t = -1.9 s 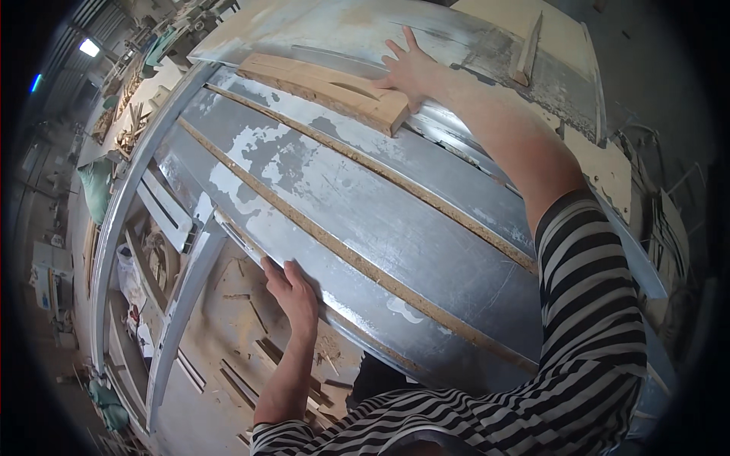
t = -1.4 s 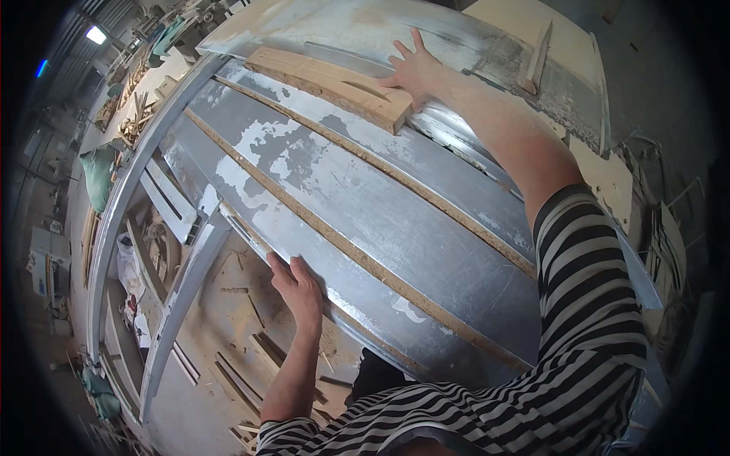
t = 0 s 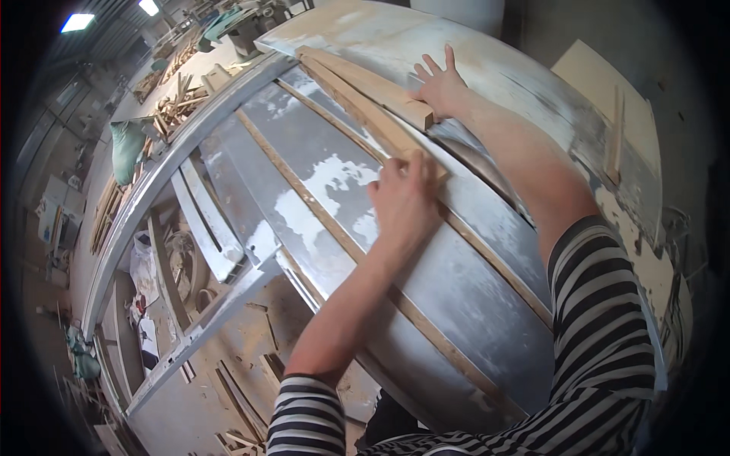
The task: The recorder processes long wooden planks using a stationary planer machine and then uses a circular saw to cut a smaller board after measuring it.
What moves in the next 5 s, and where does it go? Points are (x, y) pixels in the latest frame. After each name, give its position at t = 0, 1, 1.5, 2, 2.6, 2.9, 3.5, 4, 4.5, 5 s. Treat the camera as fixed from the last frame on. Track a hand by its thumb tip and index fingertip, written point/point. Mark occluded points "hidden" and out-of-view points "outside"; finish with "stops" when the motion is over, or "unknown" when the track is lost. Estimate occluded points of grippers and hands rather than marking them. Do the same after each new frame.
tan squared wooden stick: (371, 116) (329, 302) outside outside outside outside hidden hidden hidden hidden
pale squared wooden stick: (372, 85) (383, 242) (351, 416) (284, 429) (305, 427) stops
left hand: (425, 188)/(415, 158) (334, 399)/(324, 374) outside outside outside outside outside outside outside outside
right hand: (436, 120)/(410, 93) (396, 317)/(391, 297) outside outside outside outside outside (455, 449)/(458, 447) (431, 454)/(435, 455) (437, 451)/(441, 442)

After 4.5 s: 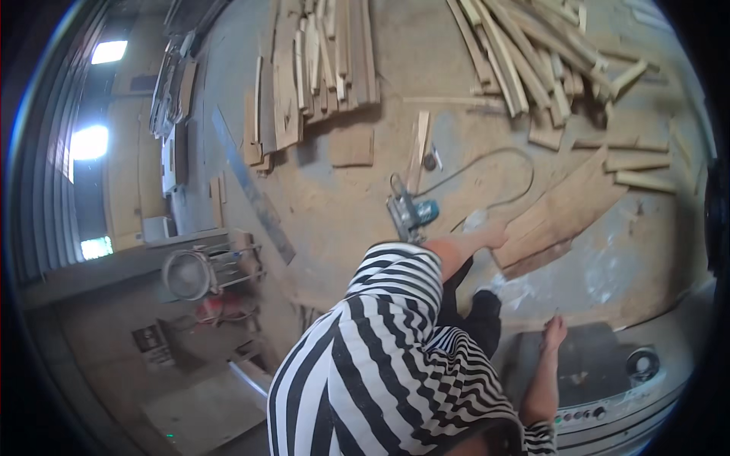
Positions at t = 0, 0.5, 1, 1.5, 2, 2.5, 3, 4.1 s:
wide live-edge wooden slab: (555, 213) (555, 213) (541, 228) (574, 237) (541, 315) (546, 330) (603, 299) (618, 336)
dark bark-edge offcut: (538, 260) (538, 260) (545, 257) (563, 282) (533, 353) (544, 371) (611, 354) (618, 306)
left hand: (505, 236)/(500, 232) (489, 235)/(486, 226) (500, 232)/(489, 221) (515, 244)/(503, 239) (500, 265)/(481, 272) (511, 297)/(510, 262) (591, 316)/(611, 298) (565, 340)/(575, 336)
right hand: (557, 314)/(552, 319) (515, 278)/(518, 282) (525, 264)/(524, 270) (549, 283)/(545, 283) (528, 329)/(511, 325) (530, 345)/(527, 336) (617, 333)/(629, 331) (671, 301)/(665, 297)

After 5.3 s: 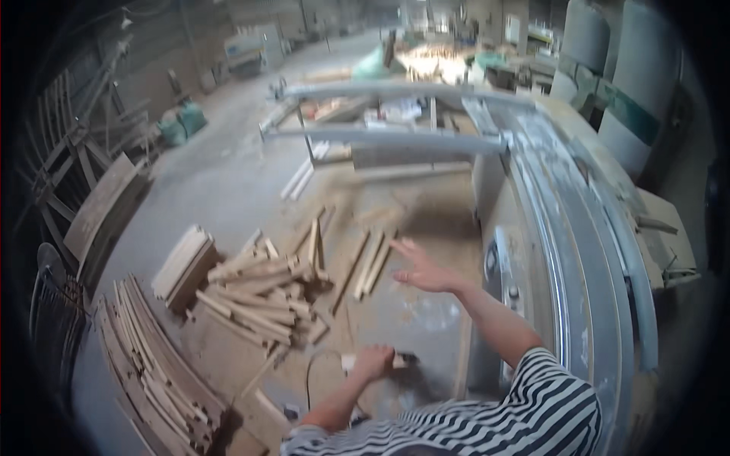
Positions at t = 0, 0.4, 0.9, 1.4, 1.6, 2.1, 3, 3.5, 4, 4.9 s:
wide live-edge wooden slab: (382, 363) (376, 374) (382, 380) (379, 387) (367, 385) (343, 374) (333, 407) (257, 429) (256, 417) (254, 419)
left hand: (390, 361)/(387, 356) (394, 381)/(391, 360) (389, 407)/(385, 392) (352, 404)/(359, 409) (329, 398)/(341, 401) (347, 380)/(326, 382) (309, 433)/(291, 425) (231, 453)/(232, 451) (248, 449)/(235, 436) (237, 442)/(230, 434)
right hand: (400, 273)/(401, 241) (420, 371)/(419, 381) (404, 392)/(399, 400) (400, 391)/(396, 399) (390, 388)/(387, 396) (392, 393)/(397, 404) (358, 407)/(353, 419) (270, 429)/(272, 432) (242, 436)/(248, 438) (306, 397)/(303, 395)

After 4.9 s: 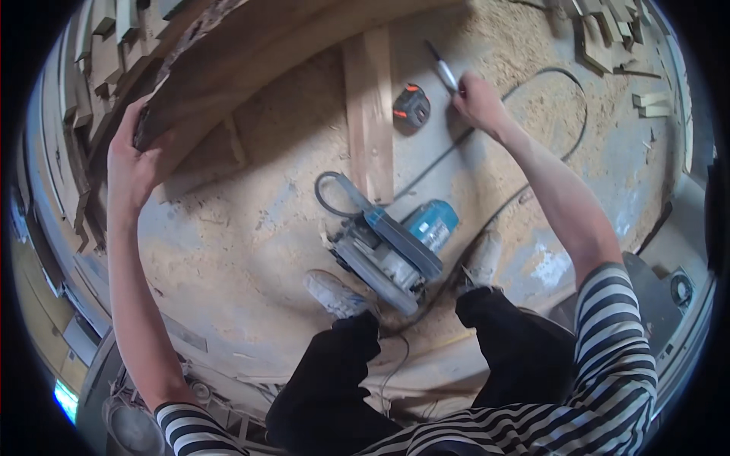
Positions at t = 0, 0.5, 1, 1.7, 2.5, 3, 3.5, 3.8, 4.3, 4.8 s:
wide live-edge wooden slab: (279, 57) outside (319, 51) (312, 53) stops
blue and white marker pen: (443, 68) (401, 69) (560, 187) (367, 189) (390, 215) (230, 172) (165, 200) (173, 191) (271, 124) (388, 108)
orange and black tape measure: (411, 108) (413, 119) (540, 239) (443, 261) (432, 217) (476, 217) (500, 183) (492, 130) (521, 98) (516, 101)
left hand: (160, 134)/(154, 96) (164, 123)/(150, 81) (212, 165)/(199, 128) (398, 197)/(386, 173) (430, 178)/(419, 174) (235, 136)/(234, 150) (142, 180)/(156, 182) (154, 168)/(164, 170) (285, 114)/(290, 104) (399, 104)/(397, 90)
right hand: (457, 98)/(453, 88) (407, 119)/(407, 76) (523, 239)/(544, 200) (438, 246)/(420, 173) (430, 181)/(420, 136) (450, 193)/(457, 183) (474, 135)/(483, 143) (465, 99)/(479, 113) (501, 67)/(510, 74) (499, 68)/(504, 73)

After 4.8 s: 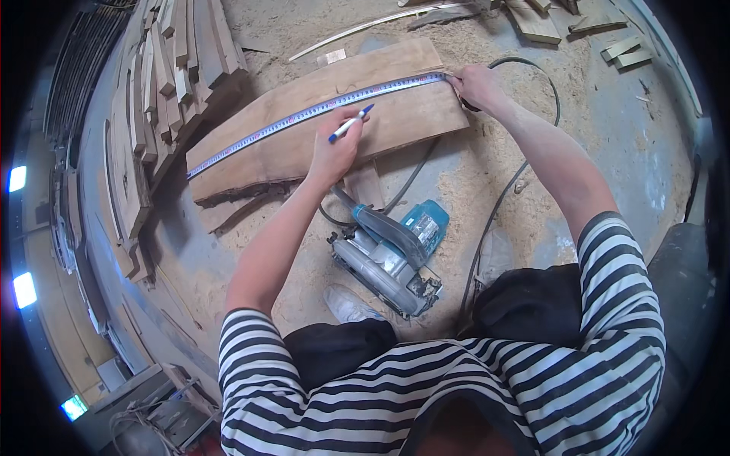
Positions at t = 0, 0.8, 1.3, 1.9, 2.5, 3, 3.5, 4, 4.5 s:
blue and white marker pen: (350, 123) (379, 107) (392, 168) (210, 174) (290, 279) (299, 269) (288, 268) stops
orange and black tape measure: (470, 98) (469, 99) (470, 98) (444, 162) (332, 228) (289, 249) stops
teal circular saw: (388, 258) (388, 258) (388, 258) (388, 258) (388, 258) (388, 258) (388, 258) (394, 257) (402, 253)
left hand: (360, 121)/(360, 113) (385, 103)/(386, 96) (401, 162)/(403, 157) (220, 171)/(221, 156) (301, 288)/(287, 275) (313, 281)/(294, 262) (314, 287)/(311, 279) (392, 259)/(412, 248) (372, 274)/(373, 240)
right hand: (448, 79)/(459, 83) (448, 78)/(458, 82) (446, 77)/(458, 81) (404, 147)/(415, 150) (296, 228)/(326, 226) (276, 250)/(282, 231) (426, 162)/(420, 151) (437, 184)/(426, 175) (443, 188)/(445, 181)

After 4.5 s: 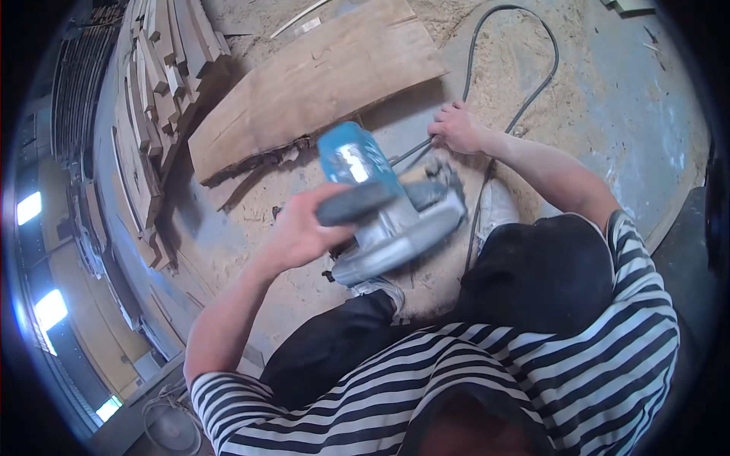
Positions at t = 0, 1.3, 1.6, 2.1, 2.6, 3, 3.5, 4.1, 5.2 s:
teal circular saw: (386, 207) (368, 147) (375, 155) (350, 155) (300, 161) (295, 161) (290, 166) (304, 168) (315, 166)
left hand: (349, 229)/(351, 195) (352, 160)/(320, 132) (356, 169)/(320, 140) (296, 162)/(280, 138) (250, 174)/(268, 159) (248, 172)/(266, 158) (247, 168)/(262, 158) (253, 172)/(265, 162) (261, 176)/(276, 164)
right hand: (439, 141)/(440, 134) (435, 200)/(431, 190) (442, 200)/(433, 196) (407, 121)/(403, 115) (439, 19)/(435, 25) (357, 86)/(350, 87) (399, 7)/(399, 14) (441, 29)/(441, 30) (328, 73)/(335, 78)

